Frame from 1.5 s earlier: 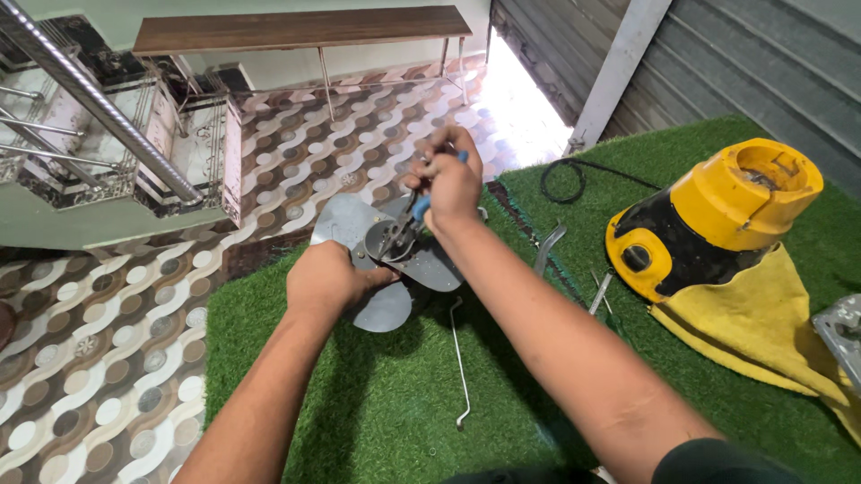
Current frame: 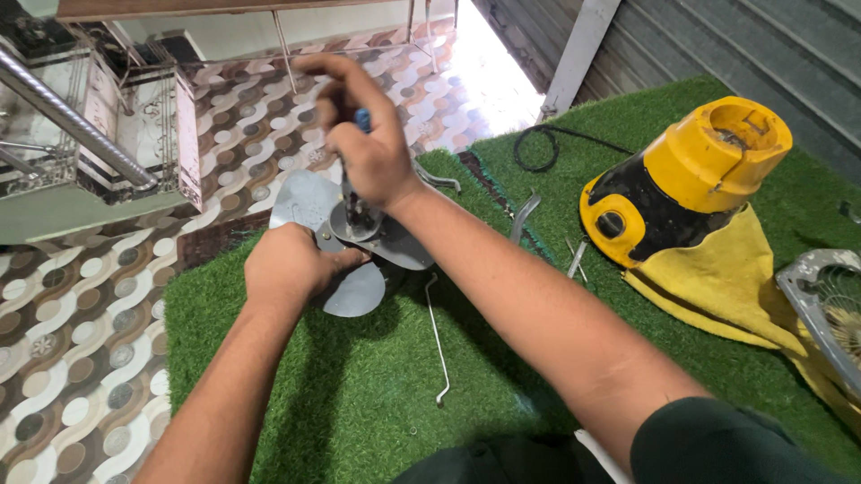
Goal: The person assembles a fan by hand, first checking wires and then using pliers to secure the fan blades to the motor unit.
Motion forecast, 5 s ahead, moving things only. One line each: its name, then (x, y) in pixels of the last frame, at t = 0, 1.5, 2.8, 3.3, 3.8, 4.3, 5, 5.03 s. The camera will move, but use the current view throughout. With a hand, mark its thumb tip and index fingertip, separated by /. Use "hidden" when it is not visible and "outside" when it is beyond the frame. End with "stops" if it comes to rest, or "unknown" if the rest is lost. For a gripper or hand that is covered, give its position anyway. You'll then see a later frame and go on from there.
blue-handled pliers: (354, 175) (345, 176) (366, 176) (367, 172) (391, 166) (376, 172) (365, 169) (365, 169)
left hand: (363, 262)/(313, 263) (365, 247)/(324, 269) (368, 250)/(328, 272) (378, 265)/(328, 287) (345, 243)/(314, 258) (373, 252)/(326, 209) (372, 249)/(329, 218) (373, 250)/(329, 217)
right hand: (337, 138)/(300, 83) (342, 153)/(286, 116) (380, 125)/(381, 97) (386, 137)/(340, 80) (408, 129)/(381, 72) (392, 131)/(363, 73) (374, 133)/(335, 67) (372, 135)/(332, 70)

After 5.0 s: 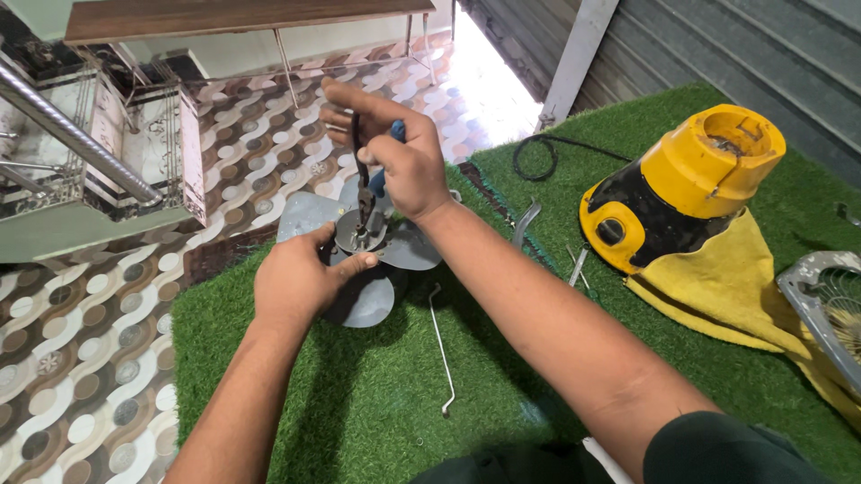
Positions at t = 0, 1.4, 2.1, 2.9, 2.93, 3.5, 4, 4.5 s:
blue-handled pliers: (367, 186) (321, 282) (386, 191) (369, 191) (369, 192) (359, 207) (347, 200) (331, 231)
left hand: (376, 264)/(333, 233) (325, 274)/(321, 238) (359, 263)/(328, 230) (356, 267)/(326, 236) (357, 266)/(327, 233) (357, 267)/(329, 236) (356, 263)/(335, 242) (338, 272)/(323, 265)
right hand: (374, 153)/(334, 91) (279, 299)/(281, 287) (410, 145)/(384, 112) (380, 160)/(332, 103) (379, 163)/(330, 106) (332, 186)/(311, 162) (316, 211)/(317, 197) (307, 244)/(298, 227)

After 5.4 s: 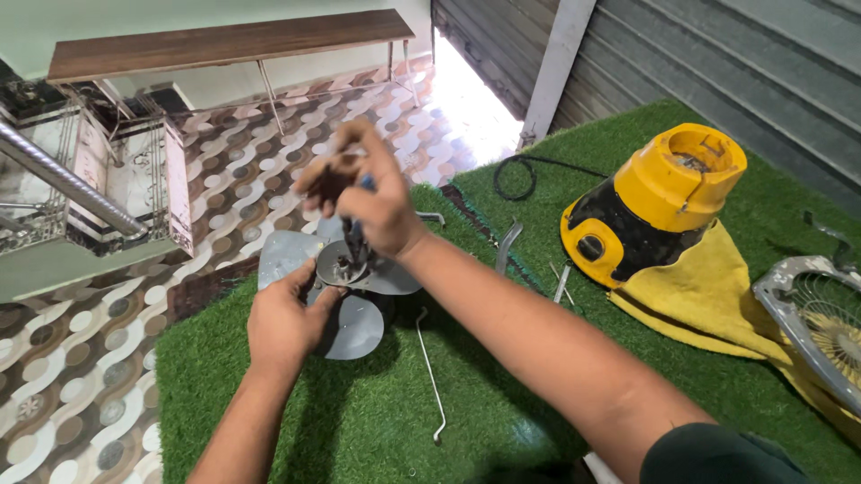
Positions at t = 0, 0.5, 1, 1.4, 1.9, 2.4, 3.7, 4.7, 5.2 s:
blue-handled pliers: (355, 229) (353, 215) (348, 221) (349, 225) (352, 225) (358, 228) (358, 228) (333, 243) (352, 235)
left hand: (342, 289)/(314, 260) (346, 291)/(316, 261) (345, 290)/(315, 261) (327, 263)/(318, 258) (341, 274)/(334, 273) (340, 275)/(325, 280) (338, 264)/(329, 263) (371, 292)/(340, 264) (341, 292)/(318, 259)
right hand: (346, 205)/(326, 176) (368, 189)/(321, 148) (351, 199)/(325, 181) (353, 202)/(339, 189) (358, 201)/(343, 191) (363, 203)/(349, 192) (361, 213)/(322, 198) (285, 258)/(294, 244) (331, 234)/(322, 211)

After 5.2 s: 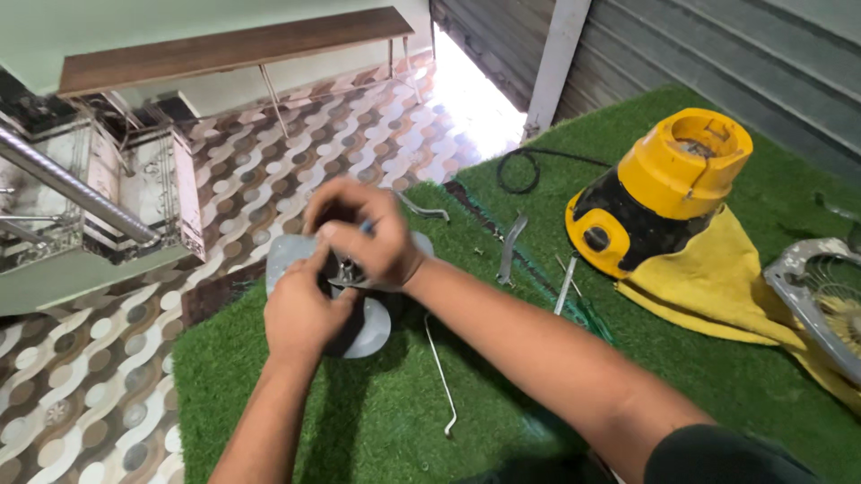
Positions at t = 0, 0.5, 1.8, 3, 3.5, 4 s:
blue-handled pliers: (352, 242) (367, 224) (352, 242) (320, 337) (372, 233) (379, 225)
left hand: (346, 298)/(323, 266) (336, 283)/(326, 243) (342, 282)/(327, 247) (291, 267)/(286, 260) (307, 276)/(277, 261) (306, 280)/(270, 261)
right hand: (331, 242)/(322, 220) (382, 197)/(343, 169) (331, 205)/(315, 203) (279, 359)/(275, 341) (371, 182)/(360, 180) (402, 152)/(392, 166)

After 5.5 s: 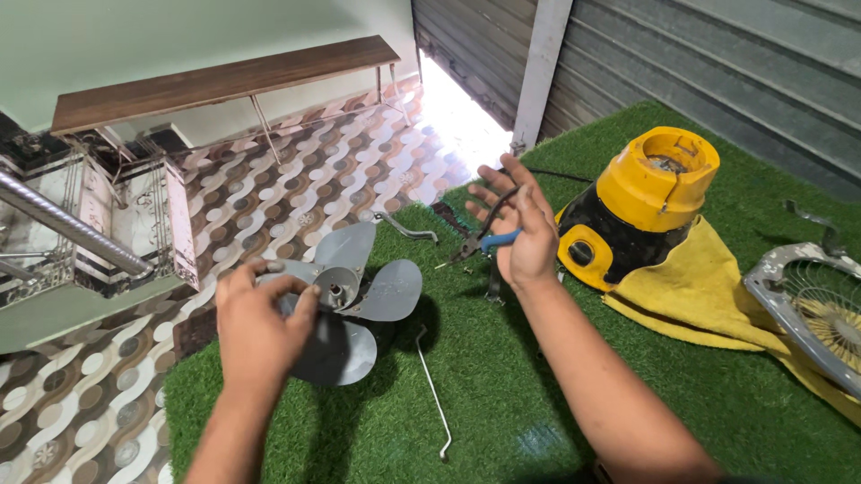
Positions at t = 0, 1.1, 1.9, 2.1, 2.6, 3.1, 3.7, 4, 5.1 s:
blue-handled pliers: (482, 239) (499, 284) (467, 296) (476, 314) (461, 335) stops
thin bent metal rod with looped ends: (432, 391) (432, 391) (432, 391) (432, 391) (432, 391) (440, 395) (475, 216) (374, 214) (425, 224)
left hand: (320, 295)/(309, 289) (409, 359)/(408, 340) (327, 317)/(289, 266) (333, 314)/(306, 264) (321, 321)/(316, 254) (356, 314)/(310, 261) (332, 297)/(308, 265) (334, 297)/(309, 267) (322, 295)/(326, 256)
right hand: (527, 187)/(505, 160) (520, 243)/(515, 222) (489, 243)/(476, 244) (487, 266)/(486, 260) (478, 310)/(465, 299) (449, 405)/(445, 404) (501, 187)/(480, 190) (430, 141)/(399, 192) (491, 177)/(453, 201)

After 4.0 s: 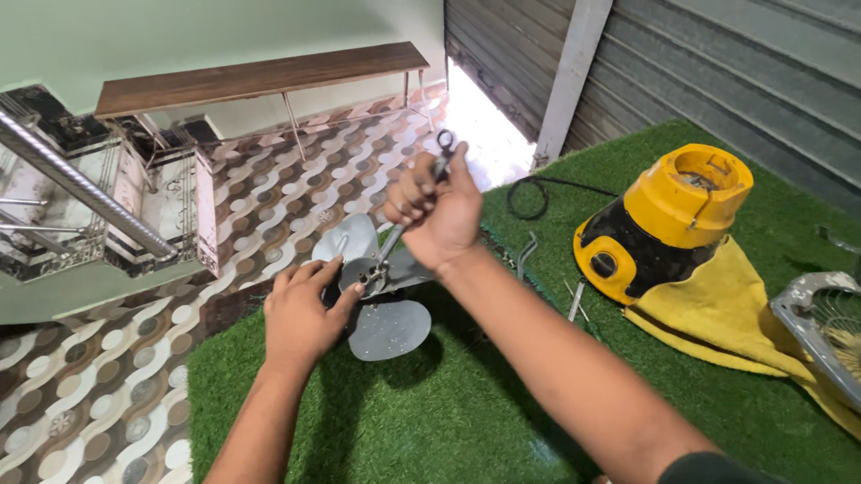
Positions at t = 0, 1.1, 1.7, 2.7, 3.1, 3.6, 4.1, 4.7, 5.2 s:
blue-handled pliers: (497, 332) (497, 332) (497, 332) (497, 332) (497, 332) (518, 335) (541, 322) (466, 353) (436, 323)
thin bent metal rod with looped ends: (412, 210) (456, 224) (435, 244) (461, 254) (495, 298) (476, 274) stops
left hand: (360, 290)/(338, 259) (348, 287)/(354, 250) (356, 281)/(354, 249) (354, 282)/(359, 246) (353, 287)/(366, 247) (352, 286)/(367, 248) (350, 286)/(365, 248) (345, 287)/(368, 249) (343, 291)/(371, 252)
right hand: (469, 143)/(436, 191) (523, 182)/(484, 203) (489, 202)/(471, 182) (491, 210)/(484, 200) (519, 251)/(516, 251) (532, 348)/(512, 321) (538, 353)/(534, 336) (498, 369)/(432, 372) (480, 338)/(417, 353)

